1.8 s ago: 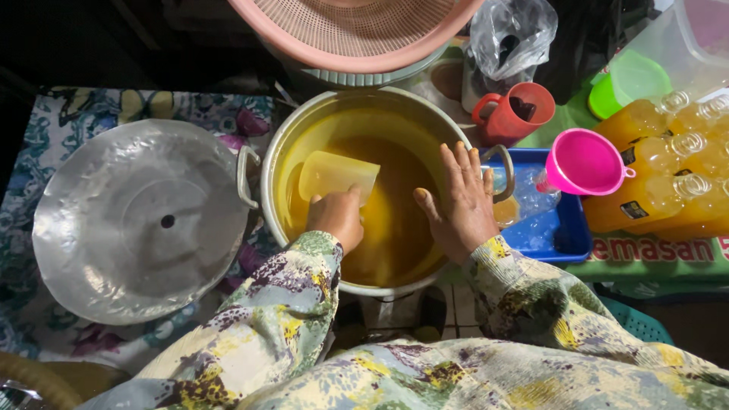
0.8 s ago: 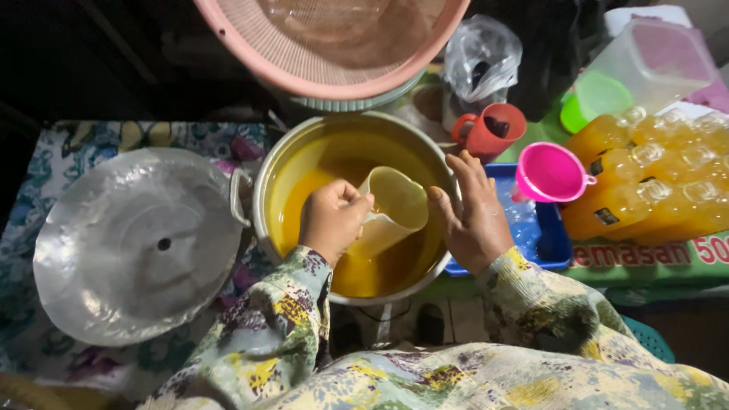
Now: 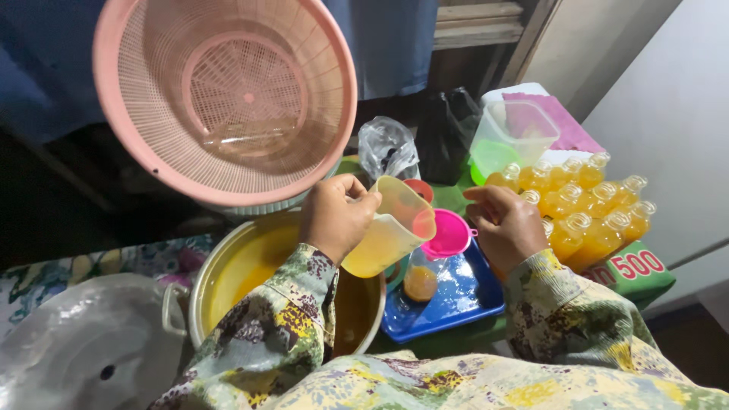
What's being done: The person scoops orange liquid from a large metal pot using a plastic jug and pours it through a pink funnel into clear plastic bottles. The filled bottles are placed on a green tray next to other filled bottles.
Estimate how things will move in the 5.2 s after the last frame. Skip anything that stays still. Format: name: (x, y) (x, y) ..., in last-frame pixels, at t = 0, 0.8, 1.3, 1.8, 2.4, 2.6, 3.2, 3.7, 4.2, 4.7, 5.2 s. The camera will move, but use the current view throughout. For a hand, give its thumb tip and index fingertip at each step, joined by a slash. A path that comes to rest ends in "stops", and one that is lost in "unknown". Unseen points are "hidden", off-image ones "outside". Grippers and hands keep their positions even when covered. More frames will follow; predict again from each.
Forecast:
pink funnel: (445, 233) (427, 236) stops
left hand: (376, 194)/(364, 207) (385, 194)/(372, 196) (386, 197)/(381, 198) (387, 196)/(383, 195) (389, 197)/(387, 194) (390, 198)/(388, 196) (396, 197)/(390, 198) (400, 193)/(394, 195) (404, 195)/(398, 194) (406, 194)/(400, 194) (410, 193)/(404, 195)
right hand: (472, 211)/(470, 194) (449, 231)/(451, 230) (449, 230)/(444, 232) stops

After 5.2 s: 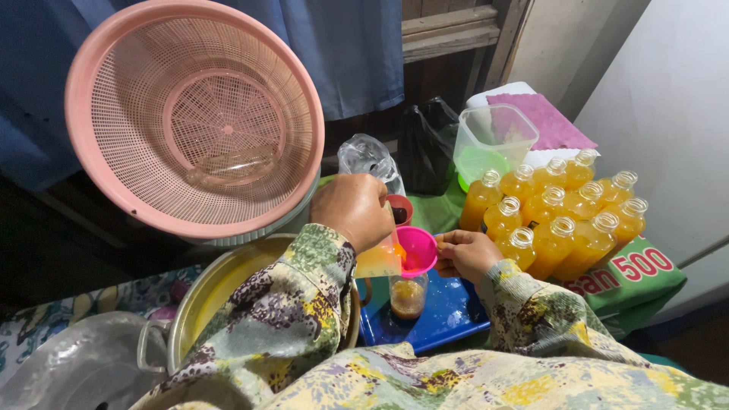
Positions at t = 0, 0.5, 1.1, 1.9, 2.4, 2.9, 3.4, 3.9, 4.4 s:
translucent plastic jug: (374, 253) (375, 254) (377, 254) (379, 255) (380, 256) (374, 247) (364, 234) (361, 239) (298, 249)
left hand: (387, 208)/(382, 209) (386, 207)/(385, 208) (385, 210)/(392, 206) (392, 218)/(396, 208) (399, 216)/(399, 212) (399, 219)/(400, 214) (410, 223)/(408, 217) (395, 214)/(397, 214) (277, 215)/(265, 221)
right hand: (438, 244)/(433, 245) (438, 243)/(432, 245) (437, 244)/(431, 245) (436, 243)/(430, 244) (436, 243)/(431, 245) (436, 243)/(431, 245) (436, 243)/(430, 245) (435, 234)/(433, 235) (372, 214)/(398, 140)

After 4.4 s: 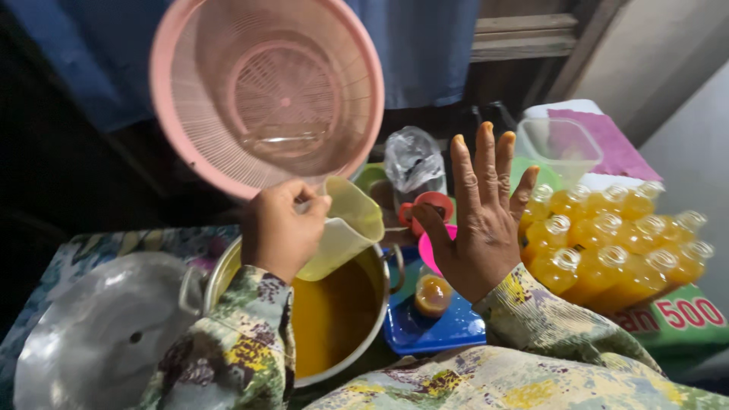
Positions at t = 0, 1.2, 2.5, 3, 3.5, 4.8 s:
translucent plastic jug: (341, 230) (287, 284) (351, 279) (389, 250) (381, 252) (384, 258)
pink funnel: (434, 247) (434, 247) (434, 247) (434, 247) (437, 263) (435, 258)
left hand: (327, 194)/(314, 198) (302, 312)/(312, 299) (330, 259)/(324, 274) (372, 214)/(364, 231) (370, 218)/(357, 230) (390, 217)/(375, 223)
right hand: (420, 209)/(461, 140) (360, 277)/(379, 223) (407, 252)/(419, 212) (461, 232)/(462, 214) (461, 262)/(466, 252) (461, 251)/(458, 248)

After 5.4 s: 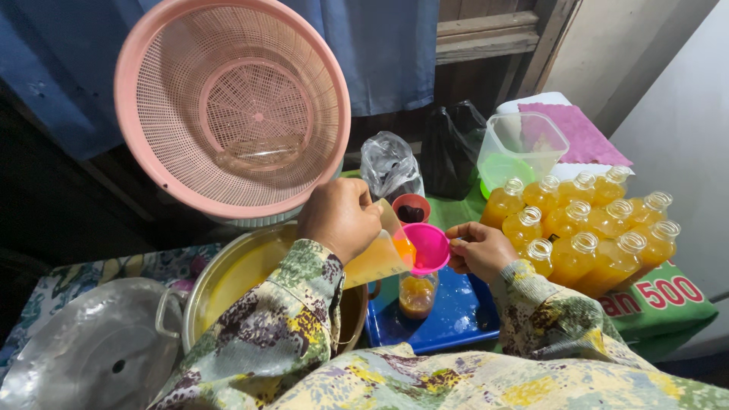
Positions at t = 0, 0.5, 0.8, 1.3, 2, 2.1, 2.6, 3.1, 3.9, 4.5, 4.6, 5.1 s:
left hand: (379, 207)/(367, 210) (383, 206)/(371, 207) (385, 207)/(373, 207) (386, 207)/(374, 208) (386, 207)/(376, 209) (386, 207)/(376, 208) (389, 206)/(379, 204) (393, 205)/(382, 204) (395, 204)/(387, 206) (398, 206)/(389, 208) stops

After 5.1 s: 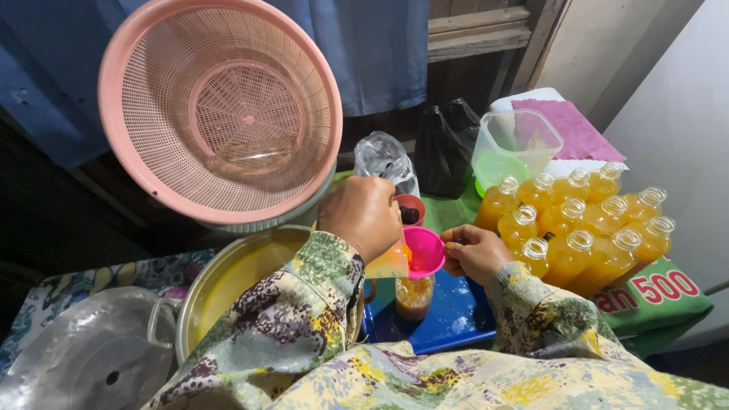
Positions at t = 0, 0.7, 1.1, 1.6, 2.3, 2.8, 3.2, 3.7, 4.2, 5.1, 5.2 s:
translucent plastic jug: (384, 256) (386, 258) (385, 259) (385, 258) (365, 237) (371, 239) (327, 245) (265, 297) (256, 312) (311, 324) (318, 324)
left hand: (397, 205)/(387, 207) (398, 207)/(394, 210) (400, 211)/(398, 210) (403, 213)/(403, 210) (407, 222)/(414, 221) (406, 212)/(406, 213) (316, 209)/(304, 214) (246, 290)/(241, 296) (281, 317)/(278, 318) (308, 315)/(305, 319) (309, 314)/(303, 321)
right hand: (446, 244)/(442, 241) (445, 245)/(442, 242) (446, 244)/(442, 242) (445, 245)/(442, 242) (445, 243)/(441, 242) (450, 231)/(445, 239) (407, 217)/(424, 166) (329, 282)/(332, 227) (329, 298)/(334, 254) (340, 287)/(348, 255) (344, 285)/(350, 253)

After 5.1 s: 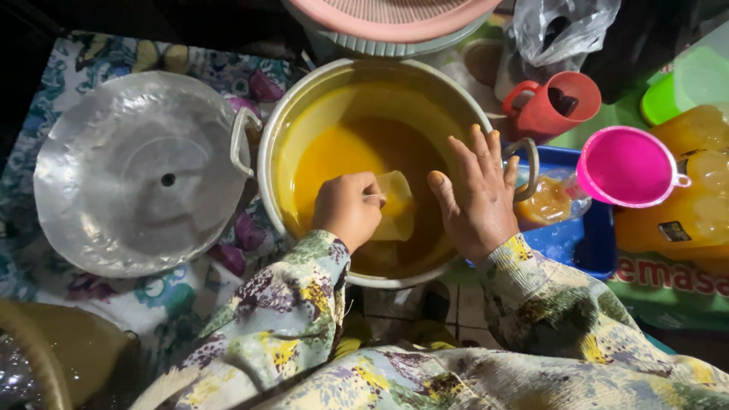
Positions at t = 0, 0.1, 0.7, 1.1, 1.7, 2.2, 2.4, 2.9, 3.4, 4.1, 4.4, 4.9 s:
translucent plastic jug: (382, 206) (391, 209) (488, 171) (545, 174) (528, 178) (526, 181) (531, 186) (536, 189) (537, 189) (542, 188) stops
pink funnel: (625, 167) (625, 167) (625, 167) (625, 167) (588, 203) (572, 199) stops
left hand: (381, 196)/(376, 198) (383, 195)/(374, 200) (466, 137)/(453, 151) (545, 123)/(523, 132) (542, 128)/(522, 130) (547, 131)/(526, 131) (556, 133)/(542, 130) (565, 134)/(553, 131) (571, 134)/(557, 134) (577, 133)/(568, 133) (581, 134)/(570, 134) (588, 132)/(572, 133)
right hand: (433, 178)/(454, 140) (439, 176)/(458, 139) (558, 148)/(579, 111) (637, 170)/(656, 131) (602, 197)/(603, 183) (593, 200)/(592, 183) (586, 205)/(588, 179) (584, 206)/(584, 182) (585, 203)/(585, 181) (585, 204)/(584, 182) (585, 208)/(585, 181) (584, 199)/(585, 180)

